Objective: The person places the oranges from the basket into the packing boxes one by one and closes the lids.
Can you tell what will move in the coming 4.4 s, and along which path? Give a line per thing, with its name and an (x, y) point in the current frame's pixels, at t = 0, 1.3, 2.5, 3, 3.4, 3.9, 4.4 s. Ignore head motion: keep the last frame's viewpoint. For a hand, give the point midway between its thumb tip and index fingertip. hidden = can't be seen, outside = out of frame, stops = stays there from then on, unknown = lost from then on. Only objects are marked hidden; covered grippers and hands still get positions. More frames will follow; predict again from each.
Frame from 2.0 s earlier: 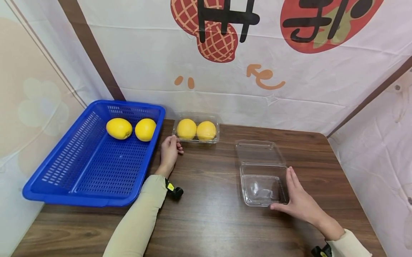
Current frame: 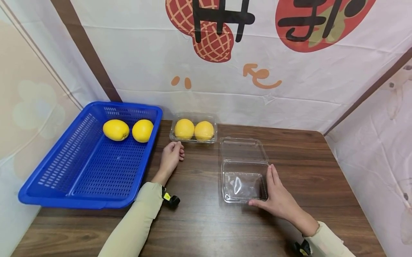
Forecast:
left hand: (173, 145) (200, 168) (199, 162) (190, 159) (182, 152) (171, 140) (154, 126)

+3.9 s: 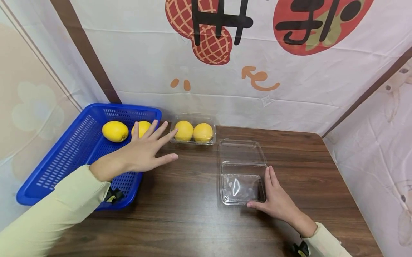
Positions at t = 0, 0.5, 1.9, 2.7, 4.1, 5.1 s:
left hand: (170, 142) (153, 128) (111, 114) (108, 124) (110, 130) (107, 130)

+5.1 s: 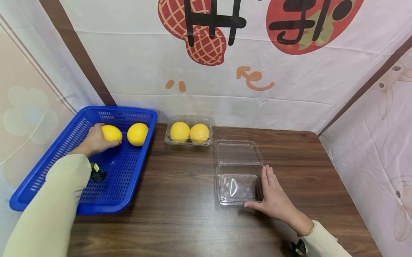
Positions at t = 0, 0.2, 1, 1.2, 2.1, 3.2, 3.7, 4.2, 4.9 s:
yellow orange: (111, 135) (109, 133) (108, 129) (109, 130) (118, 128) (136, 127) (143, 129) (152, 132) (170, 141)
left hand: (102, 132) (101, 130) (102, 127) (103, 127) (113, 126) (132, 125) (139, 128) (148, 132) (167, 140)

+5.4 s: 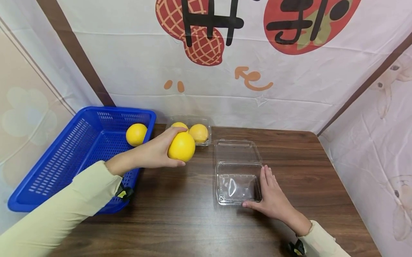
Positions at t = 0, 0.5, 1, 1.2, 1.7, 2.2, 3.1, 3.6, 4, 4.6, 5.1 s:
yellow orange: (182, 147) (193, 154) (206, 162) (210, 164) (218, 168) (225, 172) (239, 177) (246, 180) (246, 183) stops
left hand: (178, 146) (190, 154) (201, 162) (205, 164) (213, 169) (221, 172) (235, 177) (241, 179) (242, 181) (241, 183) (239, 176)

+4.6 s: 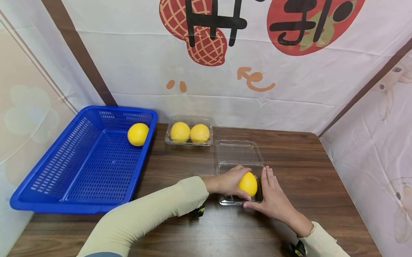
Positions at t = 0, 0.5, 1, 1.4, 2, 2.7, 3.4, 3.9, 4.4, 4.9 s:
left hand: (243, 183) (240, 177) (242, 178) (245, 180) (248, 182) (247, 179) (247, 174) (247, 173) (248, 176) (246, 174)

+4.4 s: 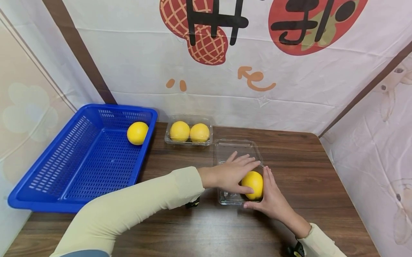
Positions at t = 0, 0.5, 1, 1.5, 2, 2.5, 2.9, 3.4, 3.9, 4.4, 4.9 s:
left hand: (248, 177) (246, 175) (239, 169) (234, 164) (226, 157) (215, 150) (205, 143) (197, 132) (182, 120) (163, 111) (151, 108)

